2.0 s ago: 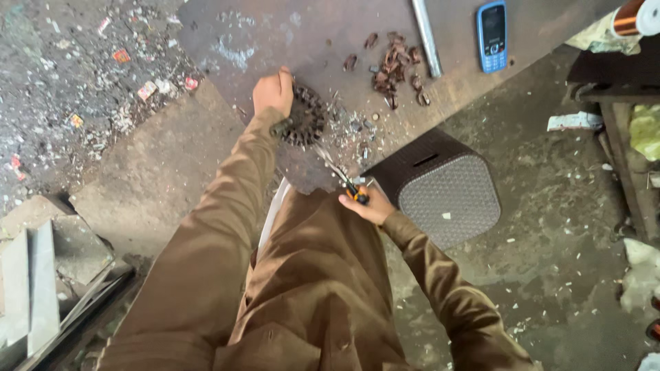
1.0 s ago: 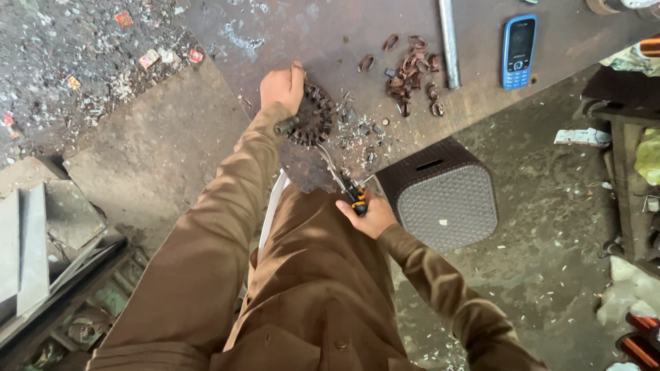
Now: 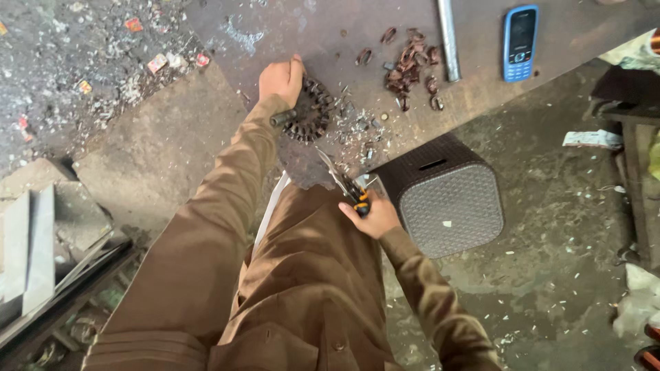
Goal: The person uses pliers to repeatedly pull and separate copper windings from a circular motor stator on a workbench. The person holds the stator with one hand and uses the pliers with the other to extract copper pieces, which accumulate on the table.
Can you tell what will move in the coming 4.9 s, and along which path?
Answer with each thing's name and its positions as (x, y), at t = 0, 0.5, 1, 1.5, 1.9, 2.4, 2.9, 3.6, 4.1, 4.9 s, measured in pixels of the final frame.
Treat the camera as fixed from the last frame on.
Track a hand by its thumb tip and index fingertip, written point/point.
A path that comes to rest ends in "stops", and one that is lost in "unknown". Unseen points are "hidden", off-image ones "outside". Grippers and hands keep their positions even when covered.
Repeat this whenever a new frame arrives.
round slotted motor stator: (305, 111) (310, 111) (308, 108) (314, 104) (313, 105) (314, 112) (334, 111) (336, 111) stops
black and yellow handled pliers: (351, 191) (346, 189) (354, 181) (357, 177) (355, 180) (354, 179) (354, 179) (359, 176) stops
left hand: (300, 58)/(303, 76) (293, 60)/(301, 77) (293, 62)/(299, 80) (291, 64)/(298, 79) (289, 59)/(298, 74) (294, 62)/(301, 74) (331, 59)/(324, 73) (341, 57)/(327, 73) stops
right hand: (344, 209)/(363, 202) (338, 204)/(346, 208) (345, 195)/(362, 188) (349, 187)/(367, 186) (348, 193)/(360, 194) (346, 189)/(369, 182) (347, 187)/(366, 180) (350, 188)/(368, 179) (353, 185)/(375, 176) (351, 186)/(367, 179)

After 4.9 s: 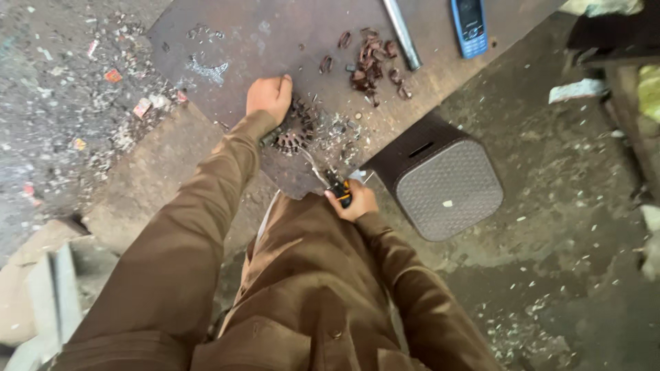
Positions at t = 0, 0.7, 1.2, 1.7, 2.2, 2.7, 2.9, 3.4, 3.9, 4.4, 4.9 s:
round slotted motor stator: (292, 127) (293, 132) (286, 134) (231, 272) (231, 272) (299, 141) (306, 130) (308, 127) (306, 128) stops
black and yellow handled pliers: (334, 184) (338, 186) (368, 194) (336, 225) (374, 215) (387, 195) (377, 191) (377, 195) (381, 186) (377, 189) (381, 180)
left hand: (291, 80)/(285, 95) (295, 83)/(293, 96) (261, 89)/(258, 90) (366, 276)/(372, 235) (402, 273)/(386, 244) (301, 134)/(267, 111) (297, 112)/(281, 93) (303, 98)/(305, 85) (297, 105)/(300, 91) (297, 105)/(301, 94) (295, 116)/(302, 104)
right hand: (330, 197)/(345, 187) (331, 198)/(348, 186) (353, 216)/(372, 205) (340, 259)/(352, 233) (376, 249)/(394, 223) (391, 226)/(405, 211) (386, 226)/(400, 212) (386, 224)/(400, 209) (389, 220)/(407, 206) (389, 222)/(405, 212) (391, 208)/(409, 201)

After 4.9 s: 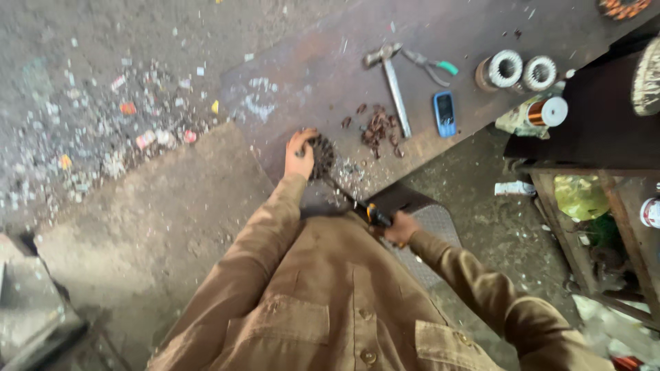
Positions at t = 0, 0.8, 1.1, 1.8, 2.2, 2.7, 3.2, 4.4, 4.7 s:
round slotted motor stator: (316, 156) (317, 163) (320, 168) (323, 182) (305, 185) (300, 180) (300, 179) (303, 176) (305, 177)
black and yellow handled pliers: (365, 209) (379, 203) (376, 207) (376, 221) (362, 227) (368, 228) (369, 226) (351, 229) (354, 229)
left hand: (307, 147)/(316, 138) (310, 163)/(313, 147) (317, 172)/(310, 145) (317, 155)/(310, 164) (298, 154)/(293, 167) (291, 145)/(286, 159) (293, 146)/(289, 158) (299, 150)/(294, 157) (300, 147)/(296, 151)
right hand: (373, 232)/(386, 231) (383, 224)/(393, 223) (391, 222)/(389, 211) (378, 241)/(381, 228) (374, 244)/(380, 234) (377, 246)/(379, 237) (381, 244)/(382, 232) (363, 244)/(367, 234) (360, 241)/(367, 233)

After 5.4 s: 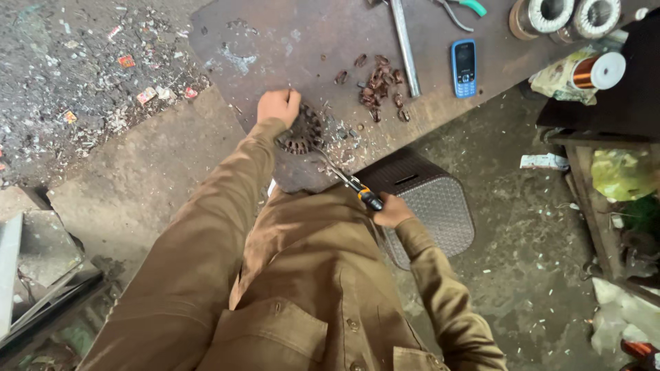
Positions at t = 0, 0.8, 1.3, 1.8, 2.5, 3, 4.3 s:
round slotted motor stator: (299, 129) (300, 133) (303, 126) (301, 127) (299, 132) (301, 127) (314, 161)
black and yellow handled pliers: (360, 189) (351, 186) (360, 186) (364, 188) (377, 180) (358, 186) (366, 216)
left hand: (297, 93)/(292, 104) (298, 88)/(293, 98) (283, 89)/(281, 100) (303, 88)/(298, 105) (295, 88)/(297, 104) (302, 86)/(296, 103) (313, 137)/(313, 143)
right hand: (367, 212)/(375, 204) (359, 195)/(367, 179) (368, 211)/(374, 200) (369, 213)/(376, 209) (383, 200)/(385, 199) (365, 201)/(369, 188) (348, 205)/(357, 192)

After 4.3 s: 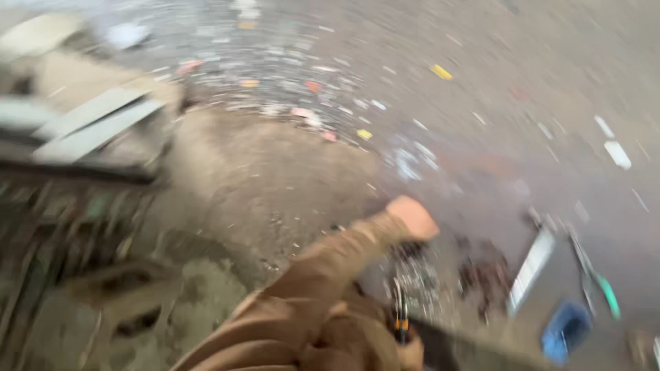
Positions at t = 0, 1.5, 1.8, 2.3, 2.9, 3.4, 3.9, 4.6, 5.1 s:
round slotted motor stator: (409, 242) (426, 220) (425, 223) (422, 227) (428, 218) (419, 224) (427, 220) stops
black and yellow handled pliers: (400, 317) (424, 310) (428, 310) (420, 295) (421, 287) (409, 292) (412, 302) (415, 300) (428, 306)
left hand: (429, 228)/(422, 229) (458, 196)/(442, 201) (458, 197)/(441, 203) (458, 202)/(442, 204) (459, 200)/(442, 200) (453, 205)/(438, 203) (447, 188)/(437, 191) stops
right hand: (396, 296)/(412, 293) (413, 332)/(428, 324) (417, 333)/(425, 328) (414, 314)/(433, 310) (408, 306)/(430, 304) (401, 302)/(420, 304) (399, 325)/(419, 313) (404, 318)/(417, 315) (411, 317)/(428, 311)

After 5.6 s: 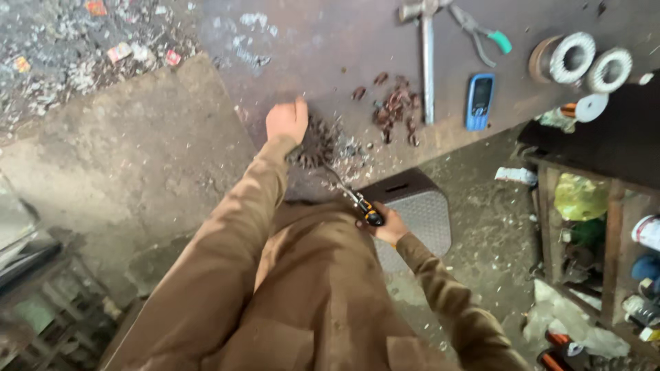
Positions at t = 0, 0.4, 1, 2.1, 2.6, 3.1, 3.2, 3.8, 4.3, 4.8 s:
round slotted motor stator: (312, 142) (310, 140) (311, 134) (313, 136) (311, 137) (308, 131) (307, 131) (313, 129) (314, 126) (307, 136)
black and yellow handled pliers: (364, 205) (371, 201) (360, 203) (359, 191) (357, 197) (352, 196) (353, 199) (351, 191) (355, 191) (354, 204)
left hand: (300, 97)/(298, 113) (300, 95)/(300, 111) (297, 89)/(300, 103) (301, 92)/(301, 104) (306, 92)/(299, 106) (299, 87)/(299, 98) (299, 87)/(299, 99) (305, 87)/(298, 104) stops
right hand: (356, 223)/(371, 203) (370, 222)/(373, 213) (356, 220)/(360, 213) (363, 206)/(369, 195) (354, 212)/(364, 204) (353, 215)/(359, 201) (356, 220)/(358, 205) (352, 211)/(358, 194) (358, 208)/(363, 196) (357, 215)/(368, 197)

